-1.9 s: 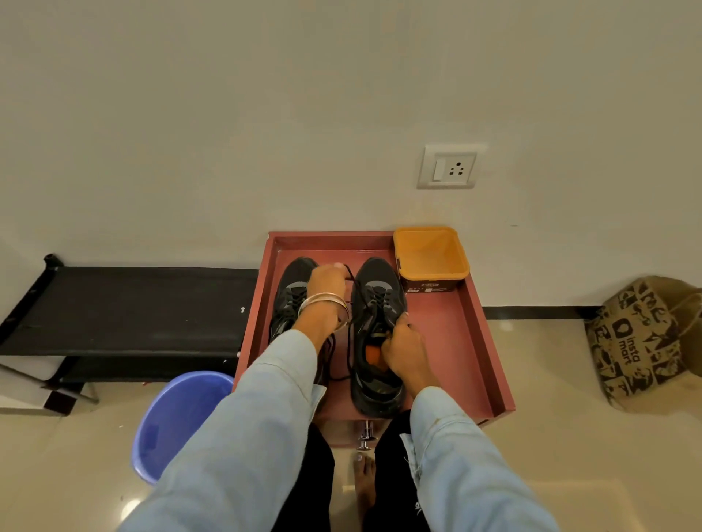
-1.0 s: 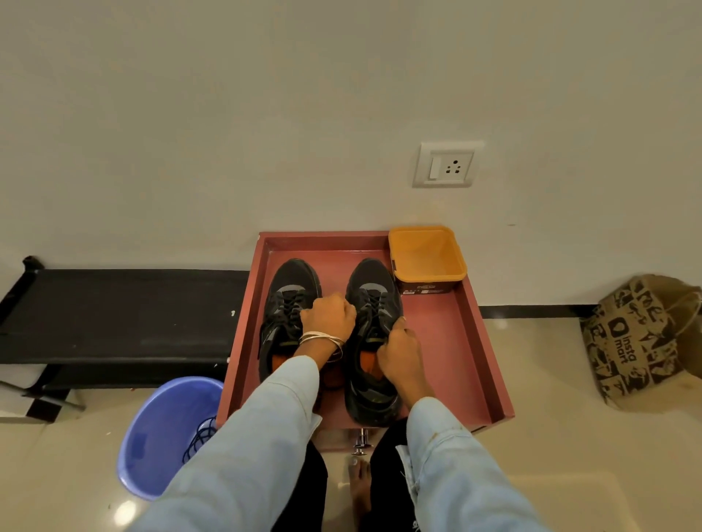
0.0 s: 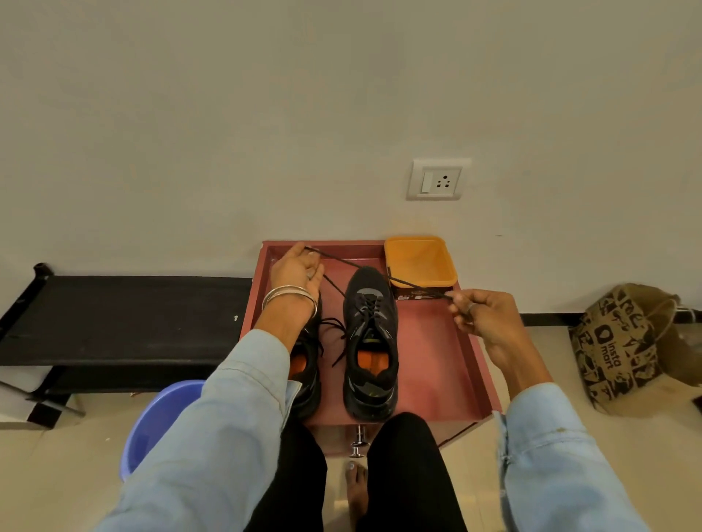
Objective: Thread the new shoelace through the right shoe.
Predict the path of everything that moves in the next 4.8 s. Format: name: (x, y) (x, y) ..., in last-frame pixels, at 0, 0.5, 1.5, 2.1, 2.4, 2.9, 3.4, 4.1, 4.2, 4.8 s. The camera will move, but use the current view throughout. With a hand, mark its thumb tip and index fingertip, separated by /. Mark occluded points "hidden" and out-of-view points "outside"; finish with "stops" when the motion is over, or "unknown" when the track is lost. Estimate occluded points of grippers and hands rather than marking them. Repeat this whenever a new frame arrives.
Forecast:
black shoelace: (367, 274) (374, 299) (376, 319) (376, 317) (375, 319) (376, 315) (383, 316) (374, 314) (375, 314) (389, 312)
left hand: (318, 267)/(308, 246) (374, 293)/(375, 278) (378, 324)/(377, 323) (377, 321)/(377, 322) (377, 329)/(377, 324) (383, 335)/(379, 329) (372, 342)/(353, 322) (368, 336)/(350, 323) (368, 337)/(348, 324) (373, 333)/(354, 321)
right hand: (456, 297)/(446, 295) (379, 283)/(376, 283) (384, 330)/(381, 326) (384, 331)/(379, 327) (379, 336)/(379, 323) (380, 317)/(379, 322) (423, 282)/(414, 288) (387, 318)/(384, 319) (391, 313)/(387, 319) (469, 290)/(459, 280)

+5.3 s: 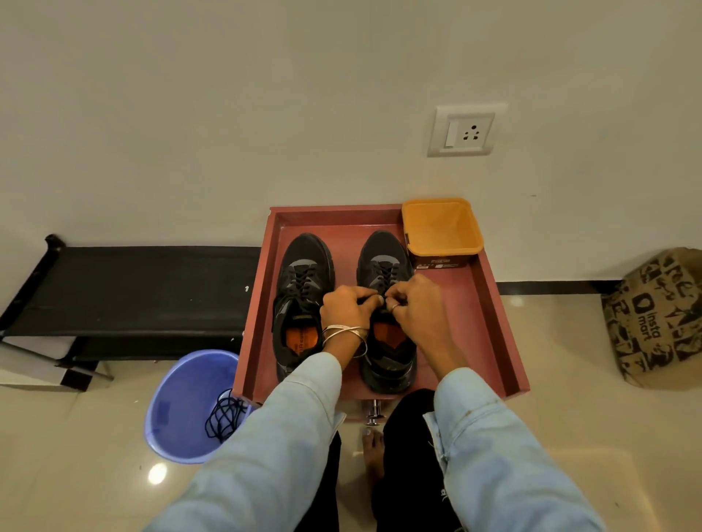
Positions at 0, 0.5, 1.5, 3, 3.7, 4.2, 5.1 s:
black shoelace: (384, 287) (382, 285) (359, 268) (374, 291) (377, 283) (376, 244) (388, 279)
left hand: (380, 294)/(376, 289) (374, 293)/(371, 289) (284, 166)/(292, 169) (332, 278)/(338, 271) (359, 266)/(360, 267) (363, 231)/(374, 206) (389, 269)/(387, 268)
right hand: (389, 297)/(387, 298) (381, 294)/(386, 296) (397, 324)/(433, 315) (399, 319)/(412, 297) (403, 321)/(413, 299) (372, 262)/(366, 268) (398, 270)/(393, 270)

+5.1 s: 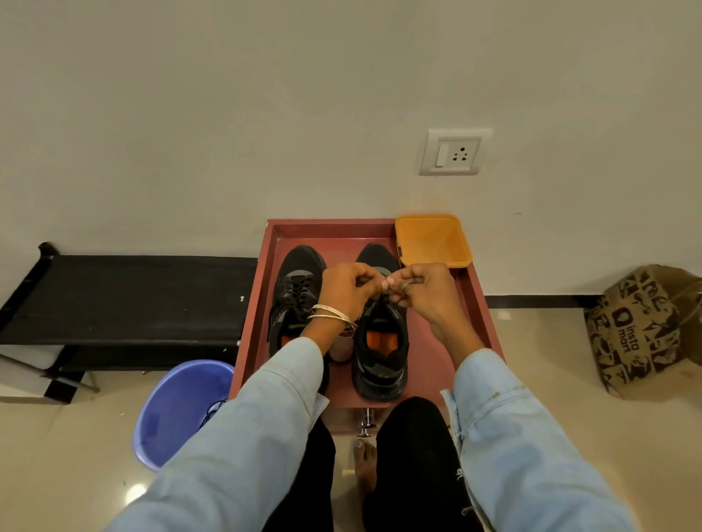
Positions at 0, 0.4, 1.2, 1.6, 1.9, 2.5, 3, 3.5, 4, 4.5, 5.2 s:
black shoelace: (383, 290) (385, 298) (386, 298) (407, 294) (413, 291) (388, 302) (384, 294) (380, 292) (380, 296) (382, 296) (381, 290)
left hand: (384, 280)/(382, 279) (382, 303)/(376, 305) (385, 308)/(385, 309) (376, 318)/(357, 294) (379, 320)/(358, 298) (375, 313)/(364, 303) (377, 298)/(378, 292) (367, 294)/(370, 298) (364, 292)/(367, 295) (373, 292)/(379, 290) (363, 283)/(370, 281)
right hand: (392, 281)/(388, 281) (391, 317)/(392, 308) (394, 305)/(392, 306) (481, 242)/(474, 240) (468, 208)/(460, 209) (419, 301)/(421, 312) (398, 295)/(390, 289) (401, 304)/(391, 304) (397, 295)/(390, 297) (392, 293)/(384, 291) (398, 285)/(389, 282)

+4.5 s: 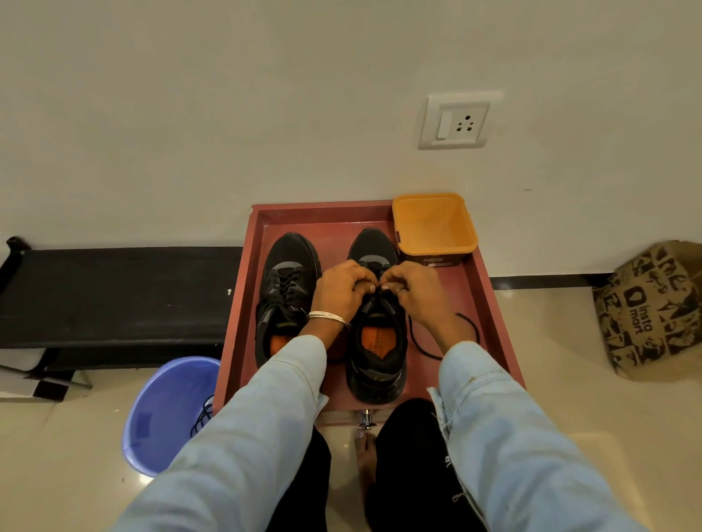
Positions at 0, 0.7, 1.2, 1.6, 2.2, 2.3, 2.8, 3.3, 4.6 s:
left hand: (369, 284)/(375, 282) (358, 274)/(365, 272) (359, 272)/(365, 276) (357, 267)/(365, 266) (354, 269)/(360, 271) (356, 266)/(362, 266) (359, 260)/(365, 265) (377, 323)/(357, 275) (360, 302)/(352, 277)
right hand: (390, 284)/(382, 283) (397, 276)/(386, 272) (401, 286)/(390, 284) (396, 270)/(386, 268) (395, 276)/(387, 276) (393, 271)/(385, 270) (396, 274)/(384, 270) (379, 320)/(382, 285) (389, 300)/(395, 296)

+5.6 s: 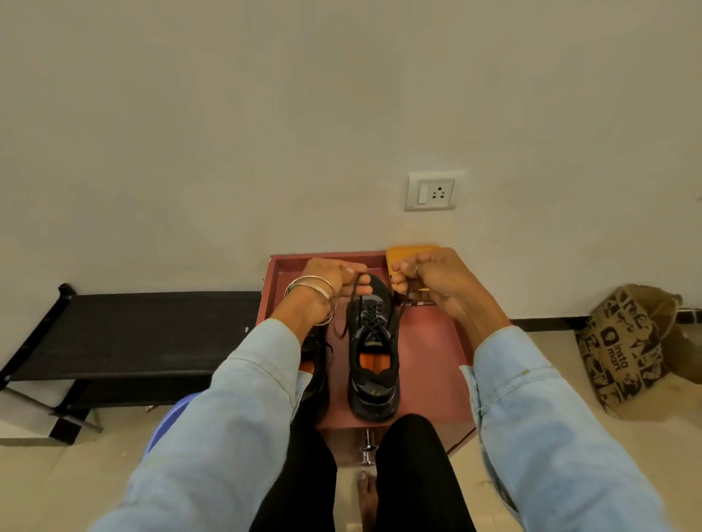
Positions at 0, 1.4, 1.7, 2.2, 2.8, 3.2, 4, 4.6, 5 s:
black shoelace: (372, 307) (385, 244) (383, 242) (374, 246) (377, 258) (373, 283) (372, 288) (373, 283) (376, 280)
left hand: (349, 277)/(366, 273) (395, 186)/(389, 180) (390, 172)/(385, 173) (378, 169)/(373, 171) (377, 237)/(373, 225) (361, 227)/(361, 225) (364, 224)/(363, 223) (375, 238)/(372, 228) (371, 227)/(373, 231)
right hand: (405, 269)/(394, 272) (386, 164)/(387, 169) (384, 159)/(383, 163) (375, 203)/(375, 205) (374, 221)/(373, 216) (395, 228)/(394, 231) (395, 245)/(388, 243) (385, 240)/(374, 230) (375, 250)/(382, 232)

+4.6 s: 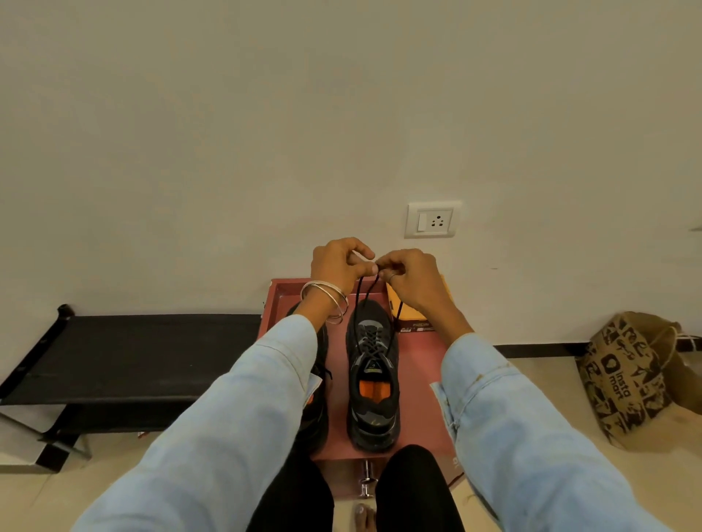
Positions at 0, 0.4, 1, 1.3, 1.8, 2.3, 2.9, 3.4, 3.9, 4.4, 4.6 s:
black shoelace: (374, 313) (377, 310) (371, 327) (373, 345) (374, 344) (371, 354) (372, 354) (372, 354) (374, 341) (376, 333) (377, 340)
left hand: (376, 269)/(373, 259) (372, 258)/(374, 262) (285, 299)/(293, 304) (325, 328)/(329, 315) (357, 328)/(358, 327) (324, 344)/(326, 346) (354, 351)/(354, 352) (343, 357)/(346, 357) (356, 329)/(365, 333) (365, 337)/(366, 329) (369, 329)/(358, 327)
right hand: (386, 271)/(375, 260) (376, 280)/(383, 264) (448, 319)/(445, 320) (429, 348)/(430, 356) (399, 345)/(388, 348) (428, 364)/(427, 372) (383, 357)/(386, 362) (402, 359)/(394, 359) (392, 326)/(381, 330) (383, 334)/(381, 326) (385, 329)/(385, 331)

